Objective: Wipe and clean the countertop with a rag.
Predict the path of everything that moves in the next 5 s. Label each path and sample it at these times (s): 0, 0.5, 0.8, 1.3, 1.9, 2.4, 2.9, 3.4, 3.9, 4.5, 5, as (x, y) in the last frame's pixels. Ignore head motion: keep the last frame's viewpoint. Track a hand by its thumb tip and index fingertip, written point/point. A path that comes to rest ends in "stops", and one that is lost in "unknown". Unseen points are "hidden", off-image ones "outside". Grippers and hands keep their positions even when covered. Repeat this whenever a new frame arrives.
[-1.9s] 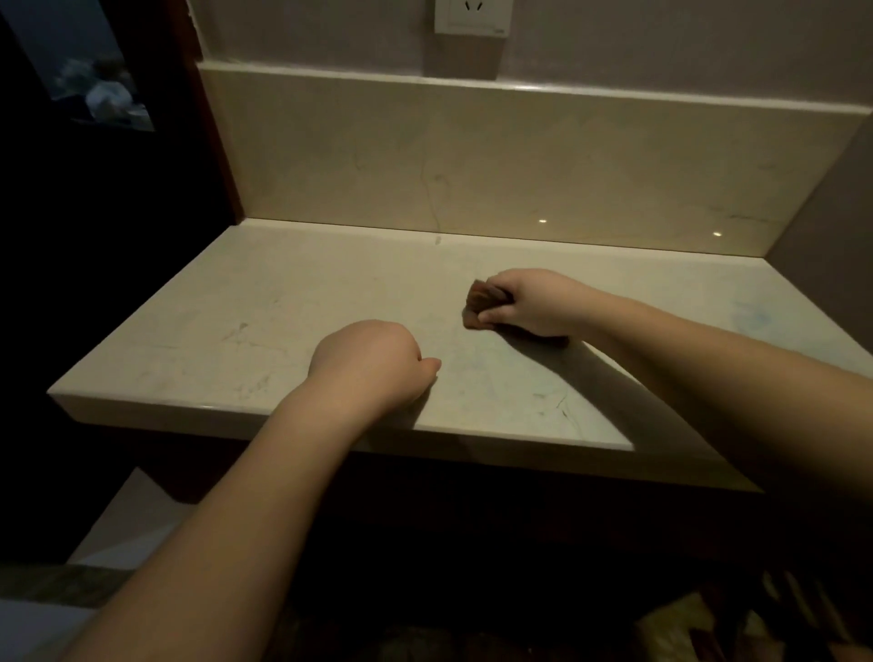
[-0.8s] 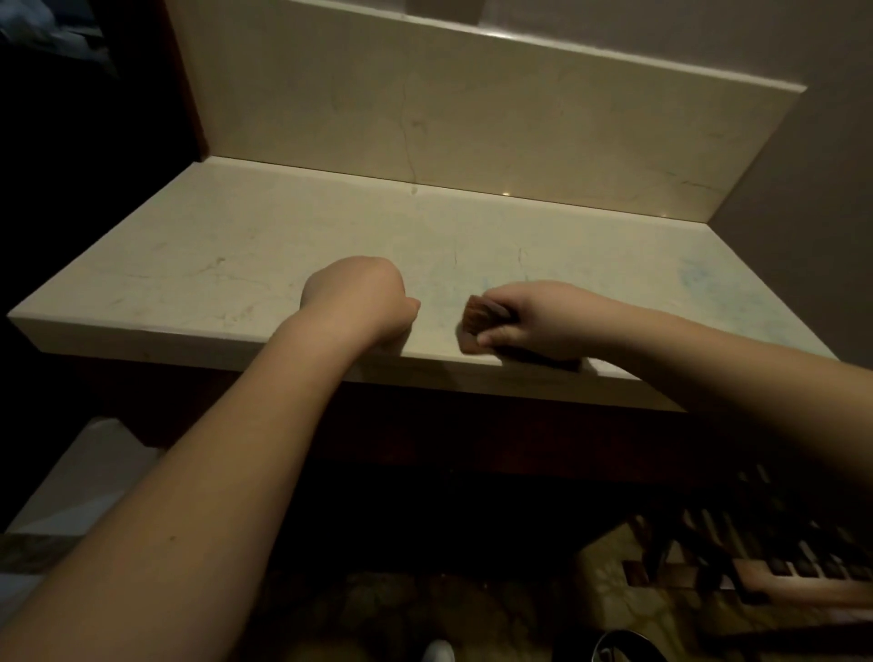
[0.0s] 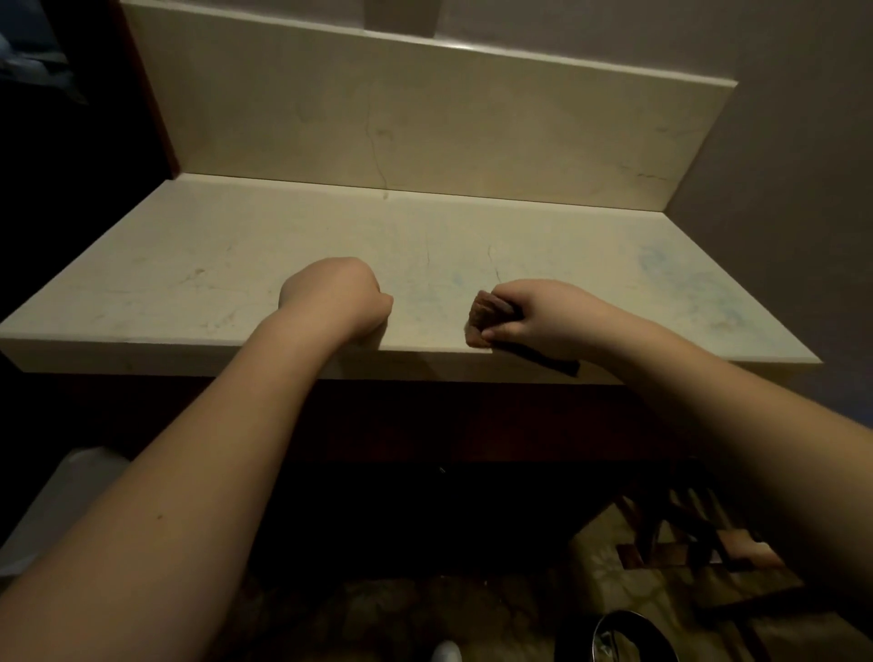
brown folded rag: (488, 313) (471, 279) (505, 319) (493, 298) (482, 270) (461, 211) (455, 192) (465, 192) (479, 188) (511, 191) (482, 206)
left hand: (371, 296)/(362, 319) (369, 293)/(362, 317) (375, 292)/(368, 317) (381, 284)/(371, 292) (399, 286)/(384, 296) (474, 284)/(445, 283) (476, 286)/(446, 294) (470, 280)/(444, 292) stops
right hand: (483, 332)/(490, 323) (461, 294)/(467, 287) (501, 335)/(498, 329) (491, 315)/(495, 313) (479, 289)/(483, 281) (451, 229)/(464, 222) (450, 207)/(455, 204) (459, 204)/(470, 204) (472, 193)/(486, 193) (519, 201)/(523, 205) (487, 206)/(491, 212)

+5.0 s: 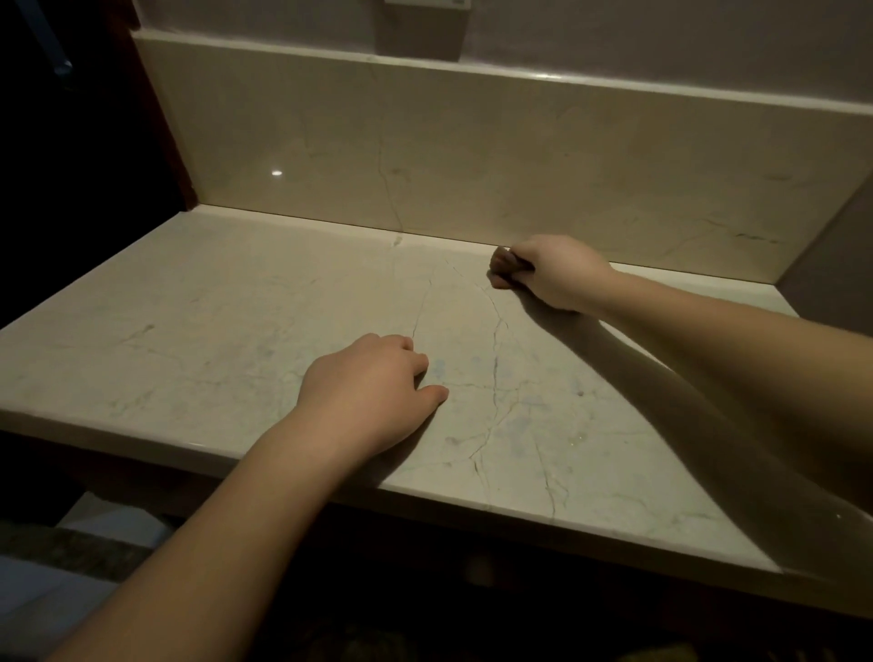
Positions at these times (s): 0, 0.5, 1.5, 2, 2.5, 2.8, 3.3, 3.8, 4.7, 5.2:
brown folded rag: (506, 263) (488, 284) (486, 349) (501, 399) (479, 432) (456, 391) (576, 451) (632, 362) (555, 382) (500, 404)
left hand: (444, 376)/(420, 375) (443, 375)/(420, 365) (444, 377)/(421, 365) (413, 368)/(422, 372) (386, 379)/(417, 372) (384, 386)/(413, 378) (381, 393)/(408, 388) (457, 379)/(423, 378) (450, 375)/(424, 360) (456, 383)/(417, 373)
right hand: (512, 264)/(517, 271) (497, 288)/(506, 290) (487, 350)/(499, 353) (499, 405)/(507, 402) (474, 439)/(482, 431) (448, 400)/(464, 394) (579, 464)/(572, 448) (633, 372)/(631, 377) (556, 389)/(563, 392) (499, 408)/(509, 412)

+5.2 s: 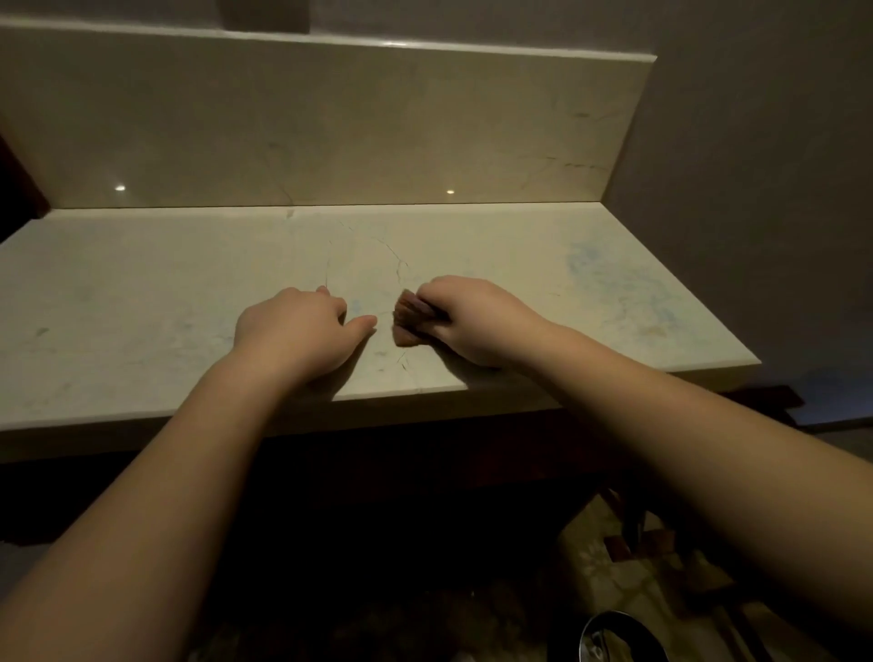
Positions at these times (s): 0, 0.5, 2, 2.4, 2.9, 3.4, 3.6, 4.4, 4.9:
brown folded rag: (412, 314) (427, 291) (442, 238) (388, 201) (445, 194) (470, 196) (464, 198) (433, 208) (448, 212)
left hand: (373, 310)/(338, 316) (372, 312)/(340, 306) (420, 297)/(377, 273) (420, 295)/(376, 265) (421, 295)/(377, 262) (419, 296)/(377, 263) (420, 297)/(376, 268) (417, 300)/(375, 273) (418, 302)/(375, 279)
right hand: (411, 318)/(420, 319) (432, 298)/(438, 297) (449, 244)/(451, 248) (406, 206)/(400, 210) (454, 203)/(449, 205) (479, 200)/(479, 206) (477, 203)/(472, 206) (442, 211)/(440, 217) (459, 222)/(447, 228)

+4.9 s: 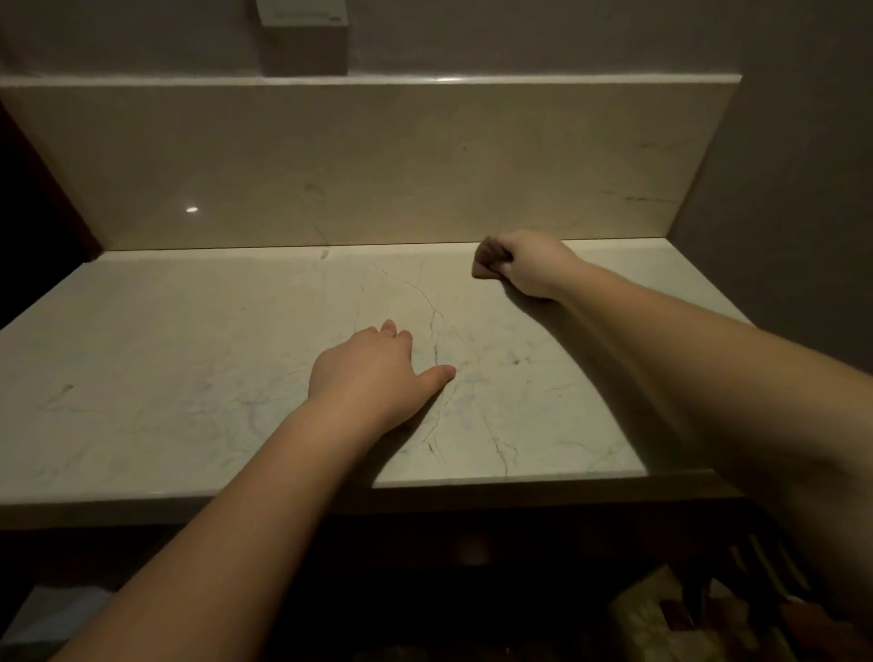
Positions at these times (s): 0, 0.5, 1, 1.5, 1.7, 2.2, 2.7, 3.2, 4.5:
brown folded rag: (490, 255) (492, 293) (516, 338) (512, 381) (506, 363) (521, 418) (538, 434) (550, 446) (551, 352)
left hand: (452, 364)/(406, 331) (450, 361)/(400, 344) (451, 363)/(397, 361) (448, 361)/(398, 358) (451, 361)/(396, 363) (448, 364)/(398, 361) (447, 365)/(399, 353) (448, 364)/(398, 359) (502, 359)/(470, 361)
right hand: (502, 266)/(489, 272) (498, 299)/(494, 299) (525, 346)/(523, 344) (527, 383)/(514, 381) (524, 368)/(510, 374) (533, 418)/(531, 425) (541, 437)/(533, 427) (561, 445)/(545, 435) (562, 364)/(539, 364)

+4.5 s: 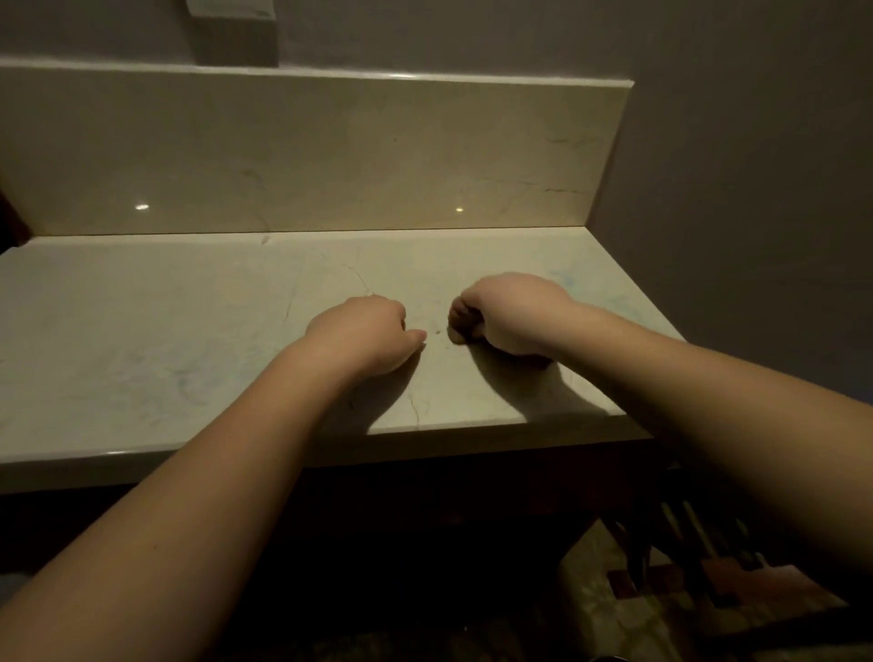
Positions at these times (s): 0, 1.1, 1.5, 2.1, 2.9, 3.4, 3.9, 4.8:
brown folded rag: (464, 319) (455, 256) (470, 222) (458, 243) (475, 236) (475, 257) (492, 342) (474, 343)
left hand: (423, 328)/(398, 333) (418, 316)/(392, 335) (415, 312)/(391, 334) (415, 301)/(387, 328) (412, 300)/(389, 329) (413, 305)/(389, 333) stops
right hand: (473, 329)/(455, 331) (458, 269)/(466, 266) (475, 230)/(467, 231) (462, 247)/(450, 250) (480, 241)/(472, 250) (473, 271)/(471, 273) (485, 355)/(478, 355) (471, 351)/(464, 360)

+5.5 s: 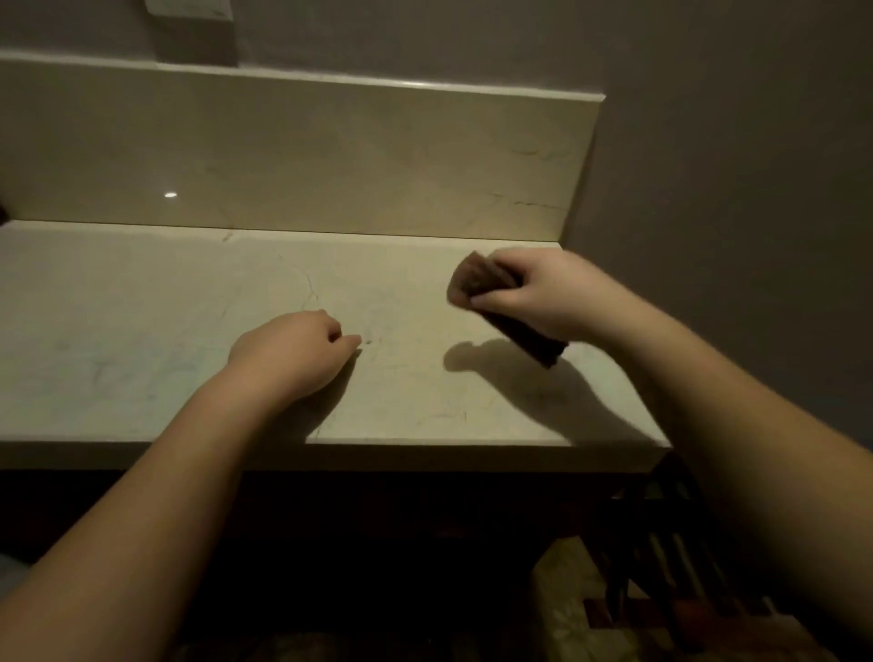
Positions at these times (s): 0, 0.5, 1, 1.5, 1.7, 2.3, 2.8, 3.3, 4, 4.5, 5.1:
brown folded rag: (491, 287) (457, 290) (445, 280) (453, 291) (449, 240) (539, 239) (521, 255) (499, 320) (487, 324) (495, 330) (538, 292)
left hand: (358, 328)/(340, 339) (412, 357)/(388, 350) (404, 351)/(393, 344) (400, 349)/(396, 342) (397, 348)/(397, 339) (398, 343)/(398, 335) (396, 342)/(398, 332) (394, 340)/(398, 332) (395, 338)/(398, 332) (398, 331)/(391, 344) (397, 329)/(387, 339)
right hand: (469, 299)/(470, 291) (461, 301)/(463, 298) (451, 290)/(450, 285) (457, 291)/(459, 302) (460, 245)/(444, 256) (548, 239)/(543, 247) (522, 252)/(520, 261) (502, 324)/(508, 326) (493, 327)/(482, 322) (501, 334)/(487, 329) (544, 300)/(547, 298)

